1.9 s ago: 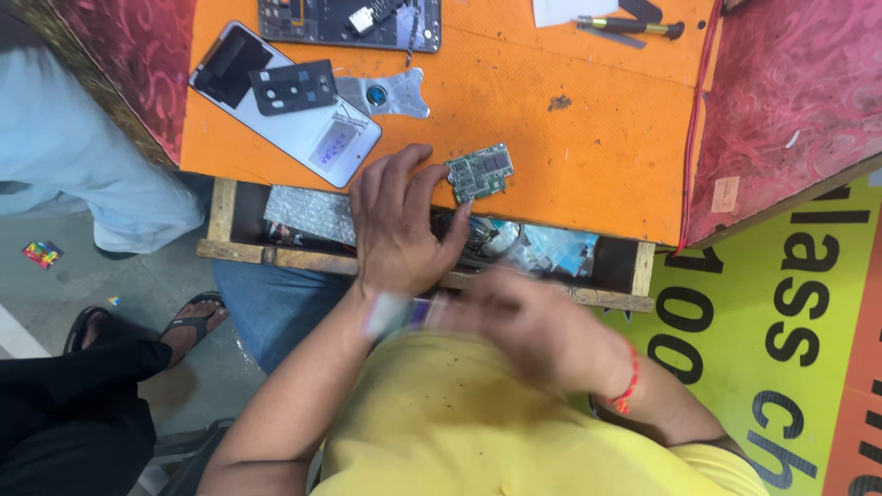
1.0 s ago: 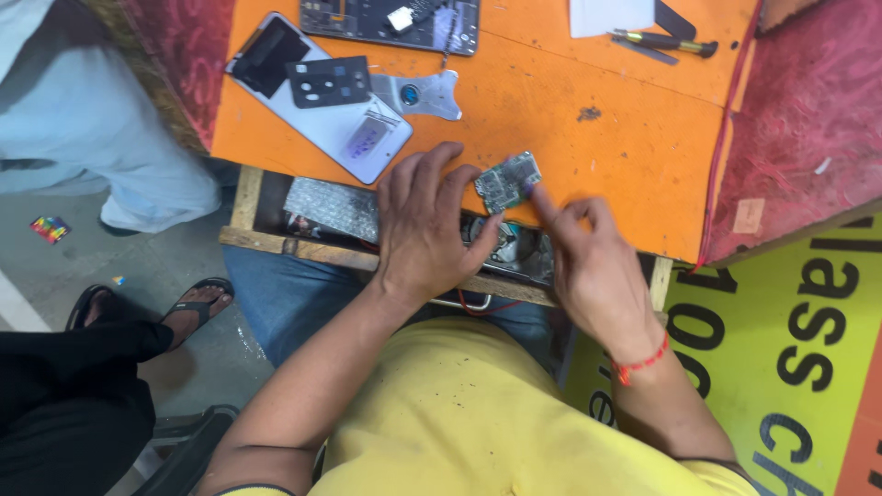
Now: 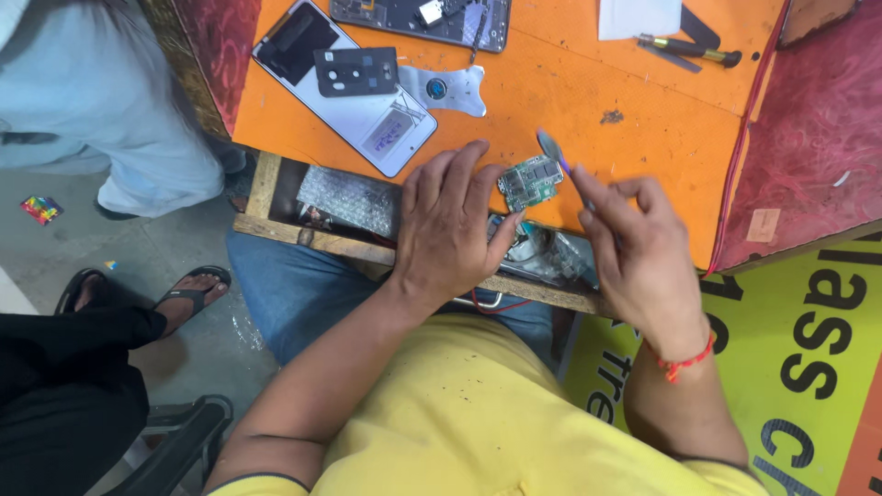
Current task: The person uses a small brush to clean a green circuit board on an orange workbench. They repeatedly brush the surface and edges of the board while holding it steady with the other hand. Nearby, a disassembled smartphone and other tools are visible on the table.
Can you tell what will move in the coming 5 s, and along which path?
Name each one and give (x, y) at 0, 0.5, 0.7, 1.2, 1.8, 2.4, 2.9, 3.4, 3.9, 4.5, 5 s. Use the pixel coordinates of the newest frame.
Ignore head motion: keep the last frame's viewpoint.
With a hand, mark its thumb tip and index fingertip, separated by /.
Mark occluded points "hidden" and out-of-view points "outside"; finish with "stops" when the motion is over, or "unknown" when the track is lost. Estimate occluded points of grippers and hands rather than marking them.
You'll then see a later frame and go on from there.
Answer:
small purple toothbrush: (575, 180) (587, 190) (557, 188) (556, 178) (523, 225) (562, 231) (529, 218) (525, 219) (540, 187) (519, 203) (530, 201)
left hand: (515, 220)/(495, 166) (505, 217)/(486, 163) (501, 217)/(484, 164) (500, 215)/(482, 164) (505, 222)/(484, 169) (509, 222)/(487, 175) (506, 222)/(486, 172) (505, 218)/(487, 168) (501, 214)/(484, 160) stops
right hand: (587, 221)/(568, 168) (591, 232)/(577, 187) (571, 245)/(551, 195) (562, 230)/(547, 180) (567, 252)/(537, 203) (586, 267)/(565, 220) (569, 257)/(541, 202) (554, 261)/(525, 219) (555, 233)/(539, 183) (547, 248)/(520, 194) (555, 246)/(529, 194)

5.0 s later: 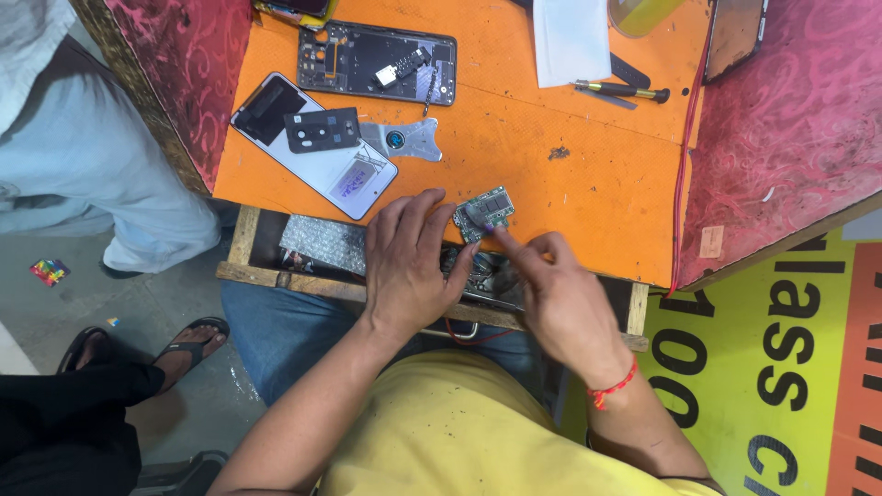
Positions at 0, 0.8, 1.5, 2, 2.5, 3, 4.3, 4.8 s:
small purple toothbrush: (499, 236) (510, 238) (520, 234) (520, 229) (515, 214) (515, 220) (458, 297) (497, 236)
right hand: (527, 277)/(497, 230) (542, 280)/(506, 232) (551, 279)/(513, 222) (545, 275)/(515, 223) (539, 266)/(512, 210) (531, 272)/(514, 216) (485, 326)/(443, 297) (519, 278)/(500, 232)

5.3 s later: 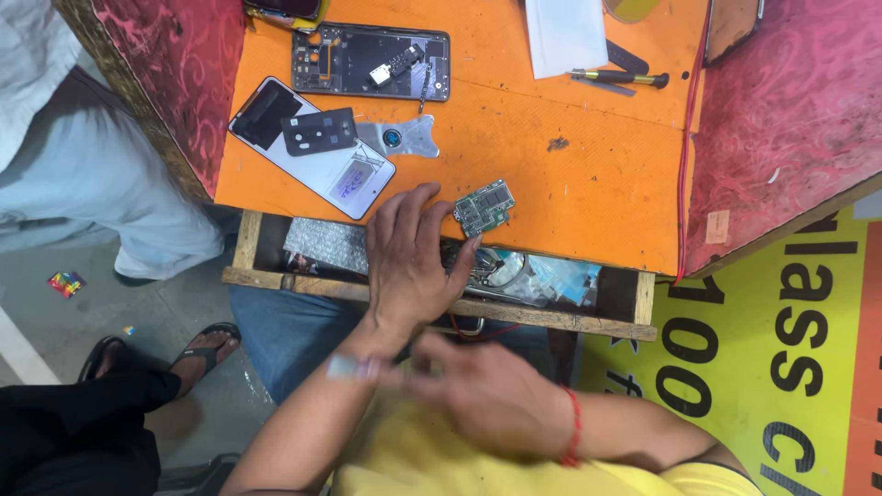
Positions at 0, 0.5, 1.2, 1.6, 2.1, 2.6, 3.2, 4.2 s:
small purple toothbrush: (386, 373) (511, 221) (491, 218) (525, 235) (529, 209) (520, 220) (523, 237) (538, 231)
right hand: (453, 405)/(377, 376) (534, 271)/(510, 226) (525, 265)/(495, 219) (552, 277)/(519, 229) (549, 254)/(525, 208) (543, 263)/(516, 217) (548, 274)/(520, 228) (565, 274)/(539, 229)

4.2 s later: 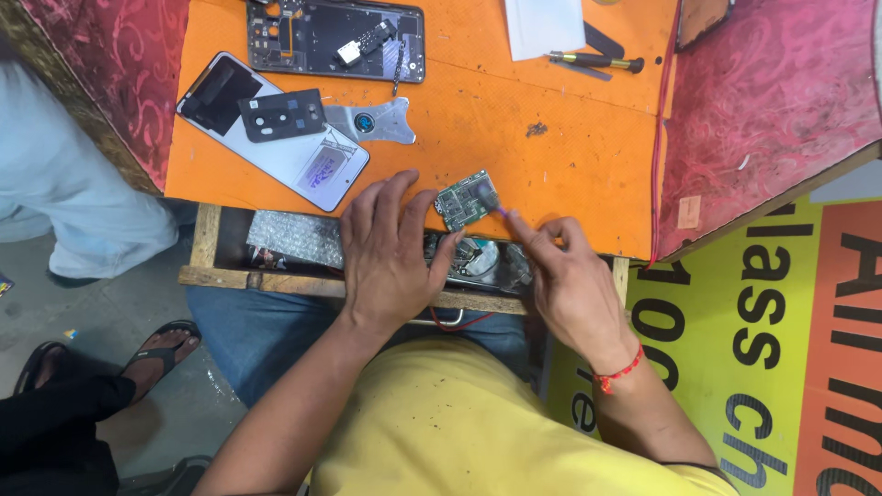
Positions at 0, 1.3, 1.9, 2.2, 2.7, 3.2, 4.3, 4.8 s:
small purple toothbrush: (510, 218) (485, 187) (471, 219) (480, 218) (474, 206) (491, 198) stops
green circuit board: (466, 200) (457, 185) (459, 188) (457, 194) stops
left hand: (454, 238)/(431, 191) (450, 221)/(420, 174) (450, 221)/(418, 173) (447, 232)/(420, 186) stops
right hand: (537, 261)/(511, 216) (500, 219)/(487, 184) (493, 253)/(468, 208) (511, 257)/(483, 210) (504, 253)/(475, 203) (513, 249)/(481, 203) (513, 246)/(485, 199) (515, 249)/(488, 200)

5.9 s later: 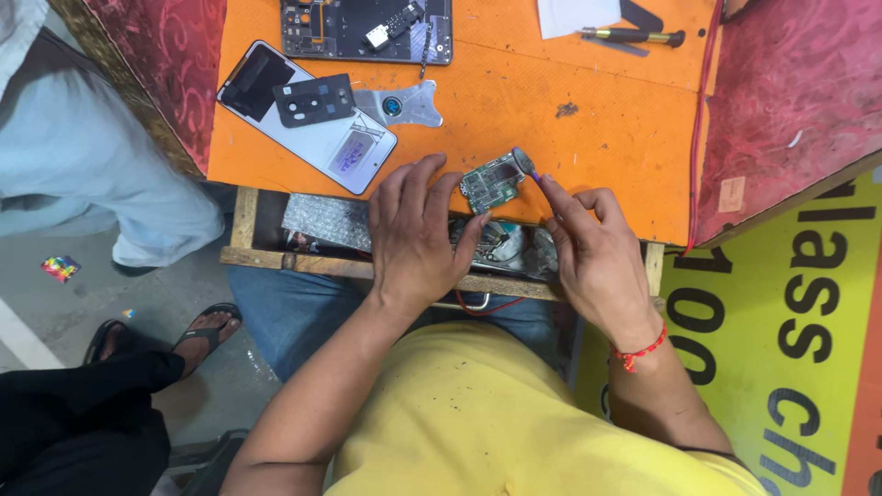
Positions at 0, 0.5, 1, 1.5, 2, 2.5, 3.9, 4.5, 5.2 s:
small purple toothbrush: (542, 183) (602, 219) (548, 187) (536, 185) (531, 191) (521, 189) (512, 203) (471, 244) (465, 236)
right hand: (551, 227)/(541, 181) (596, 240)/(617, 209) (555, 230)/(555, 186) (548, 225)/(541, 185) (540, 230)/(538, 191) (534, 237)/(523, 194) (534, 244)/(510, 199) (508, 283)/(472, 243) (507, 274)/(470, 233)

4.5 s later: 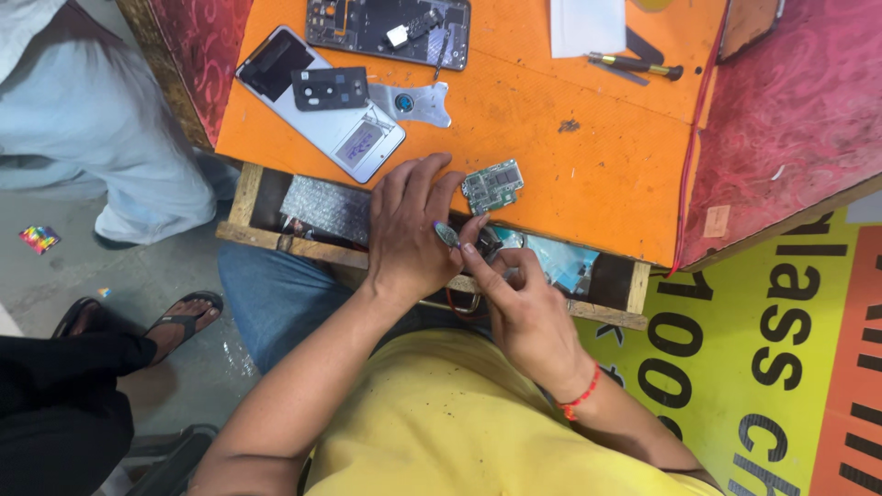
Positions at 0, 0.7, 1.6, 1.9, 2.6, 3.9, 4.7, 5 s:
small purple toothbrush: (466, 251) (461, 242) (475, 260) (546, 217) (559, 214) (519, 219) (544, 181) (512, 209)
right hand: (498, 292)/(467, 249) (498, 283)/(466, 239) (499, 306)/(471, 262) (546, 263)/(537, 215) (569, 255)/(559, 211) (533, 265)/(519, 218) (554, 231)/(546, 186) (534, 251)/(512, 207)

